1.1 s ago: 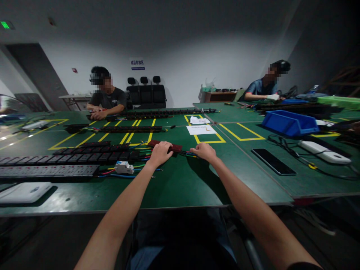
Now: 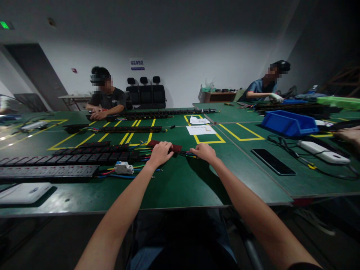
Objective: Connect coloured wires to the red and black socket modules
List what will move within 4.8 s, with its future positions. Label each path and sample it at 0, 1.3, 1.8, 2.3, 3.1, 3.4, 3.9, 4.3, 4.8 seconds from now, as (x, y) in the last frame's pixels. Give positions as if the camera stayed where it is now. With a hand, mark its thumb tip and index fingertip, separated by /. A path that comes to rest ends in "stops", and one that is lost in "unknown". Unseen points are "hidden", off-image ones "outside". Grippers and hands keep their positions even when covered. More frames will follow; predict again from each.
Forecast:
left hand: (173, 151)/(171, 149) (176, 154)/(179, 147) (178, 153)/(172, 149) (178, 152)/(173, 150) (172, 151)/(175, 147) (170, 150)/(175, 148) (169, 150)/(176, 148) (174, 152)/(175, 149) (176, 152)/(172, 150)

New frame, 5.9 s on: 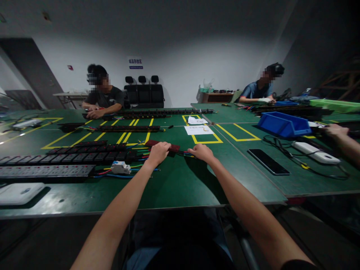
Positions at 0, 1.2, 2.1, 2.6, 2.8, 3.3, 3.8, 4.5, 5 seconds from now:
left hand: (168, 150)/(169, 149) (168, 150)/(170, 149) (169, 150)/(171, 149) (169, 151)/(172, 148) (174, 152)/(177, 150) (175, 151)/(177, 151) (175, 152)/(177, 151) (179, 153)/(177, 145) (178, 151)/(177, 146)
right hand: (188, 150)/(194, 156) (188, 150)/(195, 156) (188, 150)/(195, 156) (188, 150)/(195, 156) (188, 150)/(194, 156) (188, 150)/(194, 156) (188, 150)/(194, 156) (189, 146)/(194, 154) (197, 136)/(201, 145)

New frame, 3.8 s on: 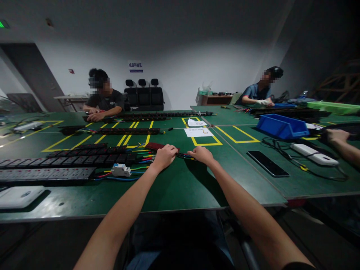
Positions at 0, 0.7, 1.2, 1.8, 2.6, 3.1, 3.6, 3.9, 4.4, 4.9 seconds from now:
left hand: (175, 154)/(177, 153) (179, 156)/(177, 147) (178, 153)/(177, 148) (178, 155)/(177, 149) (177, 155)/(177, 148) (177, 154)/(178, 148) (177, 154)/(177, 148) (177, 153)/(177, 149) (180, 154)/(179, 147) (179, 155)/(179, 146)
right hand: (188, 152)/(194, 158) (189, 148)/(194, 156) (196, 138)/(201, 147) (193, 154)/(200, 162) (192, 153)/(195, 160) (192, 157)/(193, 160) (192, 154)/(193, 158) (188, 147)/(191, 152) (190, 150)/(193, 151) (190, 152)/(192, 151)

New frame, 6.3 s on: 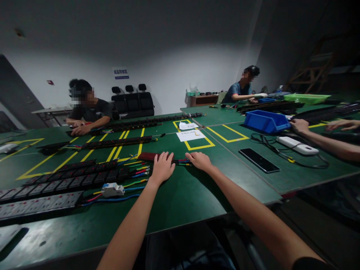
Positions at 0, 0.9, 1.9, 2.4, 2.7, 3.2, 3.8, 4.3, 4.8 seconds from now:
right hand: (186, 154)/(190, 161) (186, 154)/(190, 161) (186, 156)/(189, 162) (189, 160)/(191, 163) (188, 158)/(189, 162) (184, 159)/(190, 162) (186, 153)/(191, 161) stops

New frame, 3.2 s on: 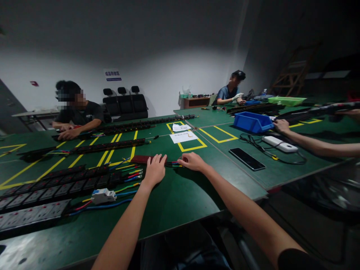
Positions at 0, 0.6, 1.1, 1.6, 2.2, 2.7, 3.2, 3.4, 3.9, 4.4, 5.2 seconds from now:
right hand: (177, 161)/(183, 164) (179, 155)/(185, 163) (179, 155)/(185, 164) (179, 156)/(183, 164) (179, 155)/(184, 162) (178, 168)/(182, 167) (181, 169)/(182, 169) (181, 166)/(181, 166) (181, 167)/(178, 164) (182, 167)/(179, 165) (183, 158)/(184, 158)

